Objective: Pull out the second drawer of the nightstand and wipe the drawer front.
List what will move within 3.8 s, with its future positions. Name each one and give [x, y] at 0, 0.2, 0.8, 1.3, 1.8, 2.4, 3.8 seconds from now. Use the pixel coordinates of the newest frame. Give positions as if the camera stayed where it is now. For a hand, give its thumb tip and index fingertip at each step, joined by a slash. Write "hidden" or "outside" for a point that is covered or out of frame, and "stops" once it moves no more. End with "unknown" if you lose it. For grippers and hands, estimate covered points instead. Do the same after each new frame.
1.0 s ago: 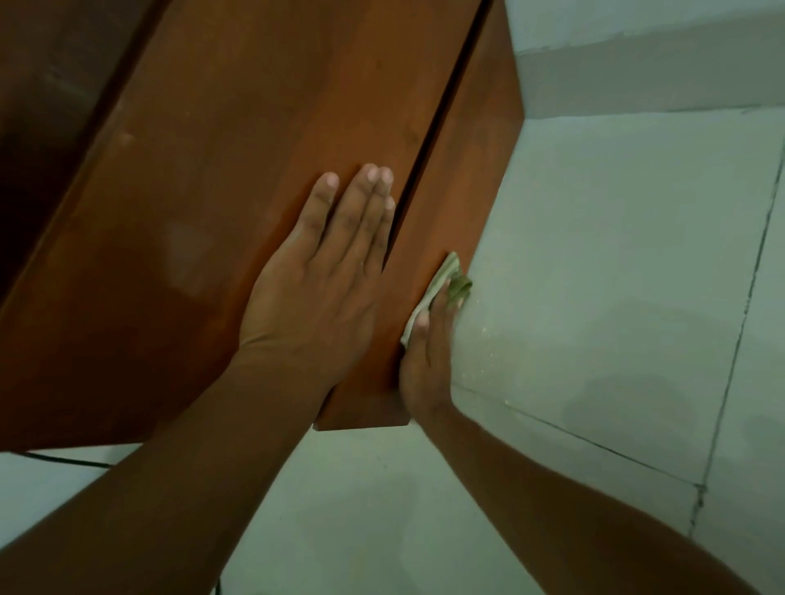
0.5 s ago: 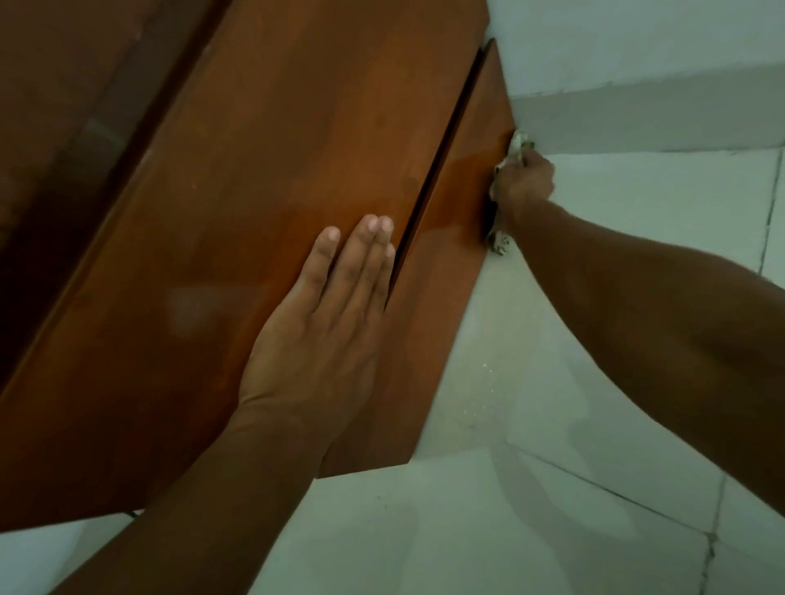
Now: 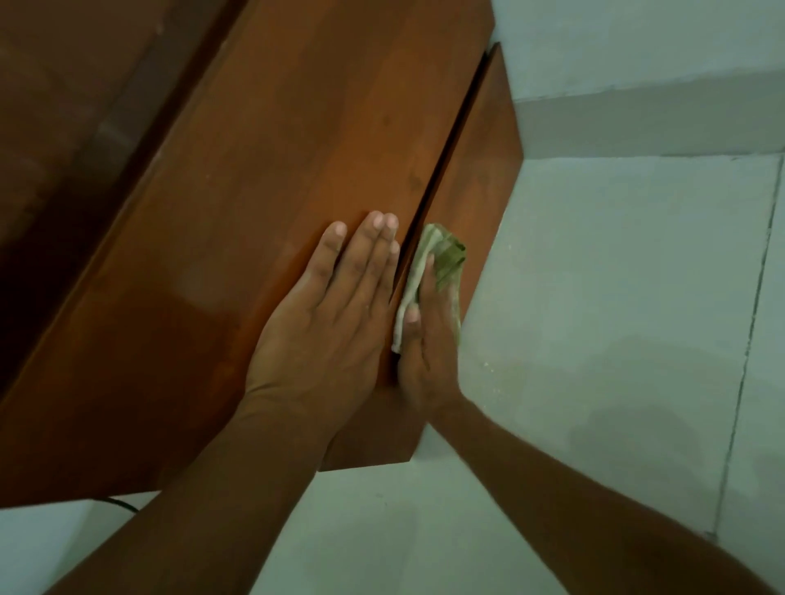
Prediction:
green and white cloth: [437, 267] [481, 175] [508, 243] [537, 193] outside hidden hidden
left hand: [397, 316]/[398, 226] [398, 316]/[399, 229] [395, 316]/[397, 228] [353, 309]/[319, 198] unknown
right hand: [413, 305]/[424, 261] [467, 204]/[481, 173] [502, 198]/[508, 213] [434, 142]/[453, 182] outside unknown

